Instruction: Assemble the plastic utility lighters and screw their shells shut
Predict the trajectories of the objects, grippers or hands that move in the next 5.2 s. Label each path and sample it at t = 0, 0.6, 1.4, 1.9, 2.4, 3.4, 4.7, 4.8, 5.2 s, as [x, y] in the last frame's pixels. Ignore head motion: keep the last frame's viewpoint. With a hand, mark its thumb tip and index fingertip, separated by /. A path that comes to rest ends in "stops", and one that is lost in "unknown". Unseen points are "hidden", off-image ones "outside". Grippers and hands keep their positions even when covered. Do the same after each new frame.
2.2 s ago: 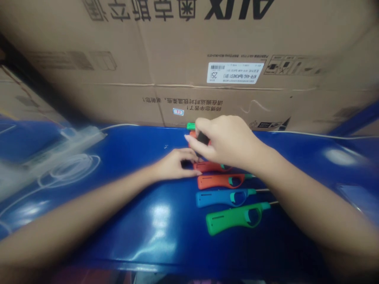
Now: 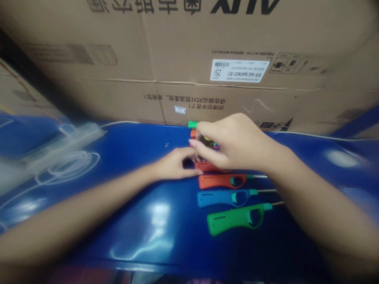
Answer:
black and yellow screwdriver: [205, 141] [204, 139] [198, 145] [202, 141] [205, 140] [206, 145] [231, 138] [233, 138] [240, 138]
red utility lighter: [213, 166] [212, 167] [204, 168] [206, 168] [212, 167] [210, 168] [217, 166] stops
left hand: [202, 174]/[203, 163] [202, 173]/[201, 164] [201, 173]/[203, 164] [201, 173]/[202, 165] [201, 173]/[202, 167] [200, 173]/[201, 168] [201, 168]/[200, 169] [200, 167]/[200, 168] [204, 163]/[196, 165]
right hand: [198, 142]/[198, 136] [200, 142]/[197, 135] [197, 148]/[188, 135] [198, 143]/[194, 134] [197, 142]/[196, 133] [197, 148]/[198, 141] [225, 139]/[232, 142] [226, 140]/[234, 143] [231, 142]/[238, 146]

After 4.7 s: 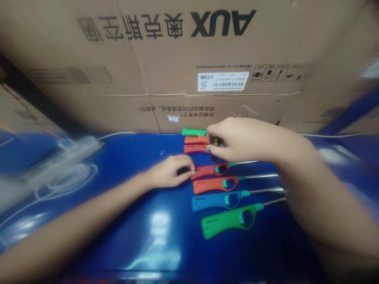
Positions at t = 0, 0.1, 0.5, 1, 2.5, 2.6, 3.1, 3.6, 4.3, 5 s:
black and yellow screwdriver: [215, 144] [217, 144] [222, 144] [232, 128] hidden [296, 170] [284, 170] [284, 170] [284, 170] hidden
green utility lighter: [231, 220] [231, 220] [231, 220] [231, 220] [231, 220] [231, 220] [231, 220] [226, 219] [218, 205] [250, 168]
blue utility lighter: [218, 201] [218, 201] [218, 201] [218, 201] [218, 201] [218, 201] [218, 201] [208, 204] [207, 191] [230, 158]
orange utility lighter: [216, 185] [216, 185] [216, 185] [216, 185] [216, 185] [216, 185] [216, 185] [207, 182] [208, 176] [226, 145]
red utility lighter: [210, 170] [211, 171] [210, 170] [210, 170] [210, 170] [210, 170] [210, 170] [207, 167] [208, 166] [228, 139]
left hand: [194, 173]/[194, 174] [194, 173]/[194, 174] [197, 169]/[190, 170] [193, 160]/[186, 164] [165, 150]/[159, 155] [165, 150]/[159, 155] [160, 150]/[163, 146] [165, 156]/[168, 154] [195, 200]/[204, 163] [212, 134]/[213, 133]
right hand: [212, 146]/[220, 148] [213, 147]/[221, 149] [218, 148]/[225, 150] [224, 136]/[230, 137] unknown

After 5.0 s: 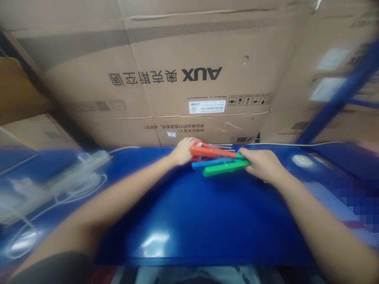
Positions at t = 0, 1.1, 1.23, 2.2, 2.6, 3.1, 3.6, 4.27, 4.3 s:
black and yellow screwdriver: hidden hidden hidden [264, 170] [273, 158] [223, 211] [213, 160] [217, 168] [217, 168]
green utility lighter: [226, 168] [208, 160] [205, 157] [202, 162] stops
blue utility lighter: [213, 163] [198, 158] [196, 156] stops
orange utility lighter: [210, 153] [201, 152] [198, 150] stops
red utility lighter: [212, 148] [200, 147] [198, 145] stops
red utility lighter: hidden [206, 199] [206, 200] [200, 210] [209, 225] [212, 217] [215, 204] [211, 210] [211, 210]
orange utility lighter: hidden [212, 190] [213, 189] [203, 199] [206, 202] [206, 201] [207, 191] [201, 193] [201, 193]
left hand: [201, 145]/[204, 145] [214, 197]/[209, 174] [215, 197]/[210, 175] [188, 202]/[198, 190] [195, 206]/[199, 187] [206, 224]/[213, 197] [209, 204]/[210, 182] [191, 177]/[192, 165] [193, 179]/[193, 166]
right hand: [246, 163]/[241, 160] [220, 158]/[220, 152] [216, 156]/[215, 150] [259, 170]/[265, 174] [266, 160]/[269, 161] [216, 203]/[214, 196] [212, 157]/[210, 158] [222, 151]/[220, 162] [223, 151]/[220, 161]

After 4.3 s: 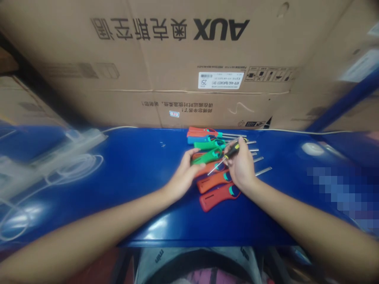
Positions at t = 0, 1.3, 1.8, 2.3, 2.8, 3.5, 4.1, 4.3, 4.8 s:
black and yellow screwdriver: [230, 152] [229, 170] [228, 181] [219, 184] [223, 177] [223, 175] [220, 175] [226, 174] [228, 174]
left hand: [200, 163]/[199, 149] [213, 211]/[211, 197] [212, 206]/[211, 197] [212, 206]/[207, 200] [212, 207]/[208, 198] [213, 204]/[208, 196] [212, 203]/[214, 194] [212, 202]/[215, 193] [212, 203]/[210, 196]
right hand: [238, 134]/[232, 146] [223, 167]/[226, 158] [220, 181]/[221, 175] [211, 186]/[210, 178] [219, 179]/[210, 168] [222, 174]/[210, 163] [222, 177]/[208, 163] [221, 175]/[210, 164] [223, 176]/[217, 165]

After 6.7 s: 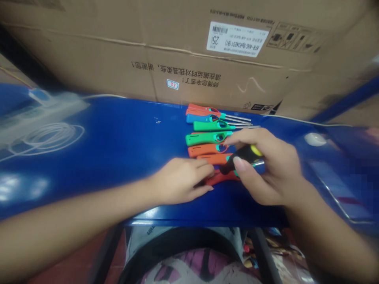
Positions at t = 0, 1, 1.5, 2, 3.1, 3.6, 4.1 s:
black and yellow screwdriver: [238, 159] [235, 163] [239, 156] [245, 163] [240, 163] [241, 162] [244, 167]
right hand: [232, 159]/[226, 153] [242, 165]/[222, 148] [240, 157]/[229, 141] [237, 164]/[231, 156] [243, 167]/[231, 157] [240, 166]/[228, 152] [237, 171]/[234, 162]

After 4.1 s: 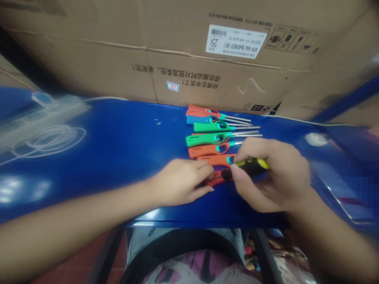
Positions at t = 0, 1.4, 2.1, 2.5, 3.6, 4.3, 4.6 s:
black and yellow screwdriver: [243, 168] [238, 152] [239, 153] [246, 144] [230, 138] [204, 136] [210, 134]
orange utility lighter: [216, 160] [216, 160] [216, 160] [216, 160] [216, 160] [206, 162] [207, 160]
left hand: [211, 188]/[208, 180] [215, 184]/[210, 179] [154, 116]/[152, 120] [155, 120]/[151, 124] [201, 169]/[211, 158] [201, 168]/[205, 161] [202, 168]/[205, 162]
right hand: [236, 172]/[234, 163] [232, 154]/[230, 152] [232, 154]/[231, 150] [242, 144]/[250, 123] [228, 140]/[229, 125] [200, 136]/[199, 133] [209, 136]/[199, 126]

